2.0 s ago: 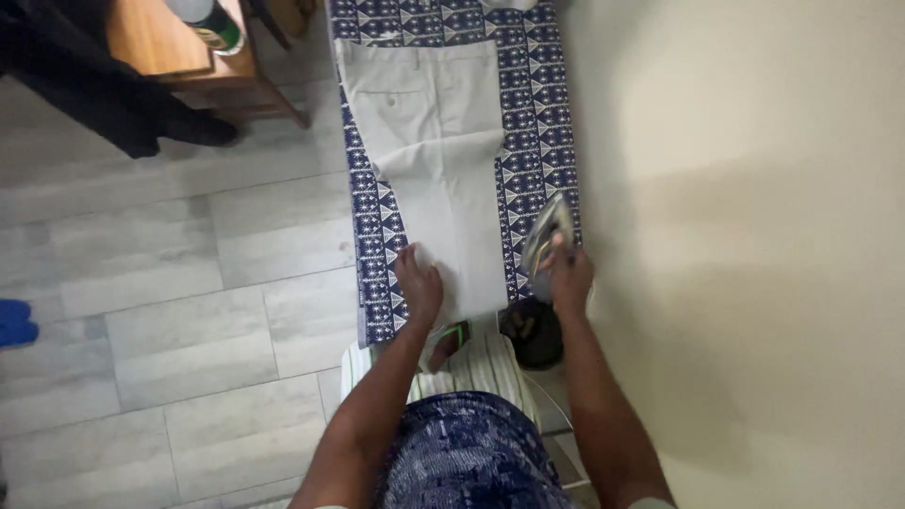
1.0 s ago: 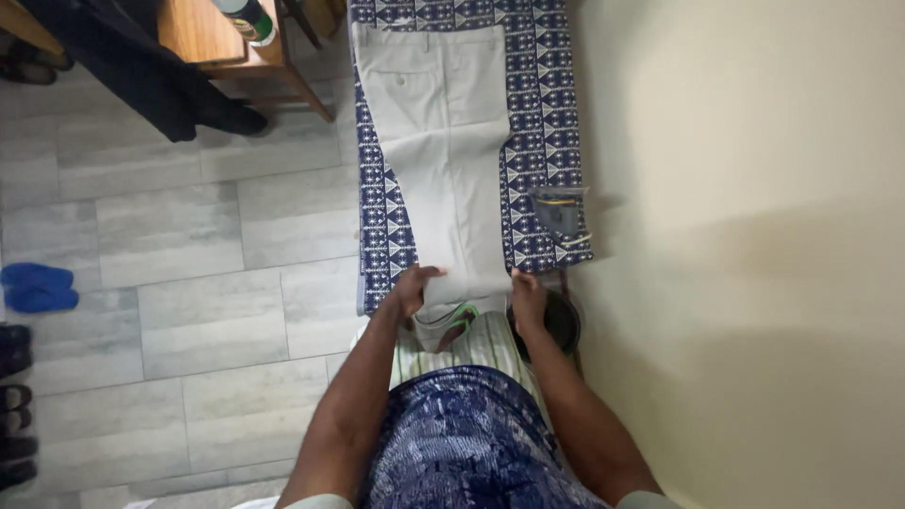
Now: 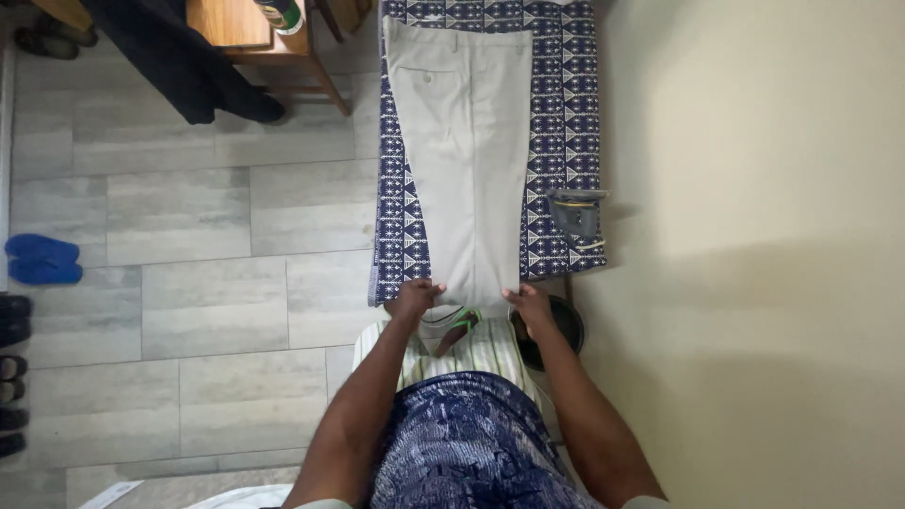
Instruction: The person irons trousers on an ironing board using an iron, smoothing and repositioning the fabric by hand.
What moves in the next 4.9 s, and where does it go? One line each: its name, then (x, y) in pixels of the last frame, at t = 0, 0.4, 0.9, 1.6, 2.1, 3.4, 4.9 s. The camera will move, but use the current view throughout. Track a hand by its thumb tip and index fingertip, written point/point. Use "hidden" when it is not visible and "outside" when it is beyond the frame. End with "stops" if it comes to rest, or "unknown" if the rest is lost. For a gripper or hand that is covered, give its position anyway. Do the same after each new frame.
grey and cream clothes iron: (575, 215) (575, 215) (575, 215) (483, 232) (445, 206) (452, 146) (440, 121)
light grey trousers: (465, 156) (468, 164) (468, 153) (470, 141) (470, 141) (474, 108) (478, 81)
left hand: (445, 286)/(437, 288) (444, 303)/(437, 302) (456, 301)/(451, 301) (429, 250)/(436, 231) (411, 199)/(414, 183) (404, 40)/(405, 42) (476, 44)/(479, 30)
right hand: (502, 291)/(503, 287) (506, 307)/(509, 305) (548, 254)/(574, 257) (489, 230)/(493, 239) (439, 187)/(445, 199) (448, 118)/(456, 133) (434, 93)/(445, 112)

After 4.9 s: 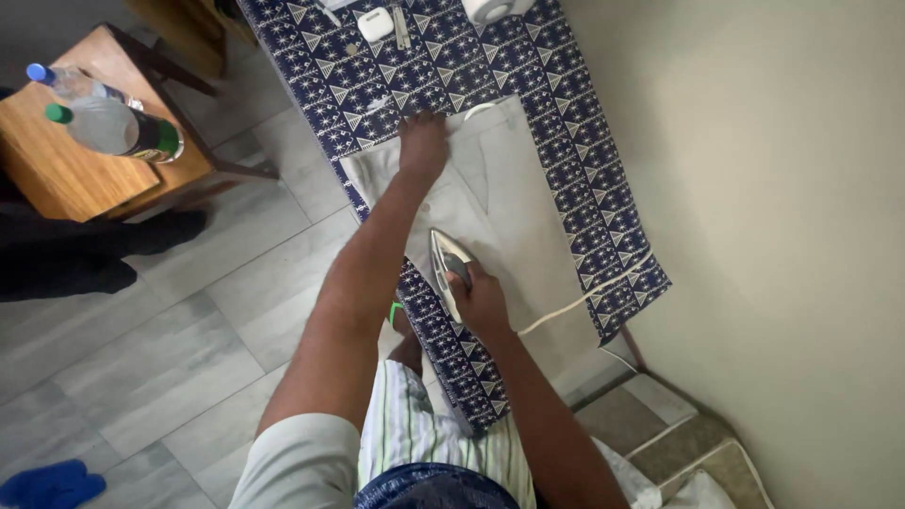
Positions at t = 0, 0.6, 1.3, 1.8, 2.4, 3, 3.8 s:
grey and cream clothes iron: (452, 271) (450, 282) (418, 274) (393, 247) (456, 295) (485, 290) (461, 215)
light grey trousers: (488, 226) (471, 238) (469, 240) (471, 239) (459, 241) stops
left hand: (441, 138)/(437, 117) (351, 185)/(333, 184) (349, 174)/(341, 165) (349, 167)/(351, 167) (353, 176)/(341, 176) (456, 266)/(445, 226) (437, 262)/(428, 227)
right hand: (446, 271)/(462, 276) (449, 285)/(458, 277) (408, 277)/(423, 275) (379, 248)/(397, 247) (451, 299)/(459, 287) (488, 287)/(495, 292) (457, 195)/(473, 195)

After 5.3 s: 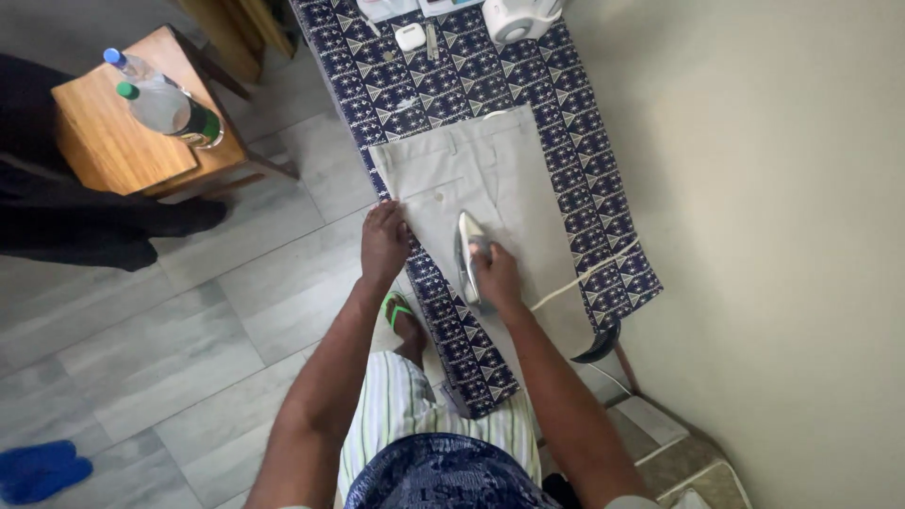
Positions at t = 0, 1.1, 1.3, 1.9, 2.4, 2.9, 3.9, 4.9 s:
grey and cream clothes iron: (472, 256) (504, 273) (500, 225) (504, 174) (514, 166) (511, 188) (515, 206) (525, 298)
left hand: (401, 226)/(402, 209) (469, 245)/(458, 209) (468, 215)/(453, 180) (485, 135)/(493, 104) (480, 129)/(491, 103) (472, 132)/(500, 114) (486, 145)/(500, 116) (517, 211)/(515, 179)
right hand: (476, 251)/(483, 256) (504, 269)/(509, 275) (501, 213)/(512, 223) (508, 167)/(515, 170) (526, 148)/(527, 160) (518, 160)/(519, 171) (524, 188)/(524, 206) (521, 290)/(523, 298)

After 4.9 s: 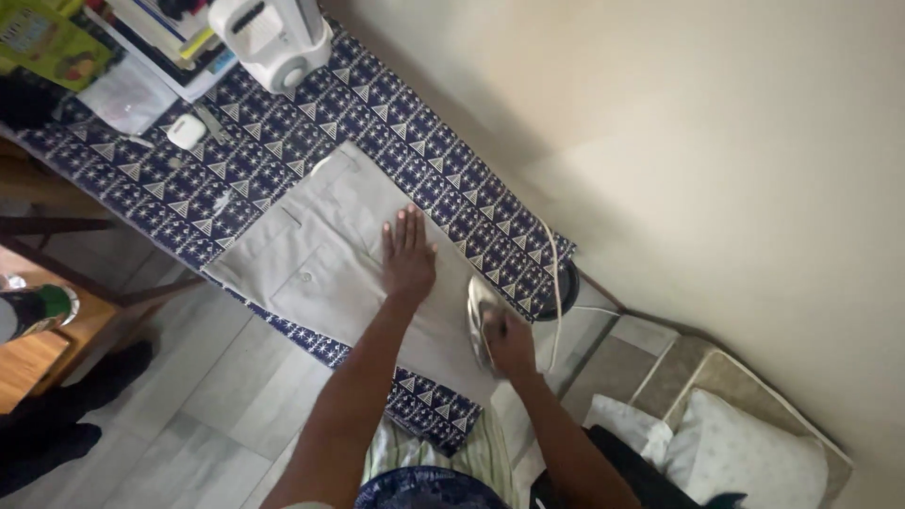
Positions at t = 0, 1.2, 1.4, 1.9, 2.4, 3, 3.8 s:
grey and cream clothes iron: (486, 321) (469, 255) (451, 225) (529, 316) (533, 302) (501, 344) (441, 347)
left hand: (437, 244)/(417, 214) (437, 264)/(423, 235) (455, 291)/(441, 263) (516, 354)/(492, 328) (531, 397)/(512, 372) (481, 391)/(468, 385) (507, 384)/(505, 385)
right hand: (478, 318)/(486, 320) (465, 239)/(474, 243) (443, 208)/(451, 210) (524, 311)/(531, 304) (523, 280)/(533, 297) (490, 334)/(495, 334) (415, 347)/(429, 331)

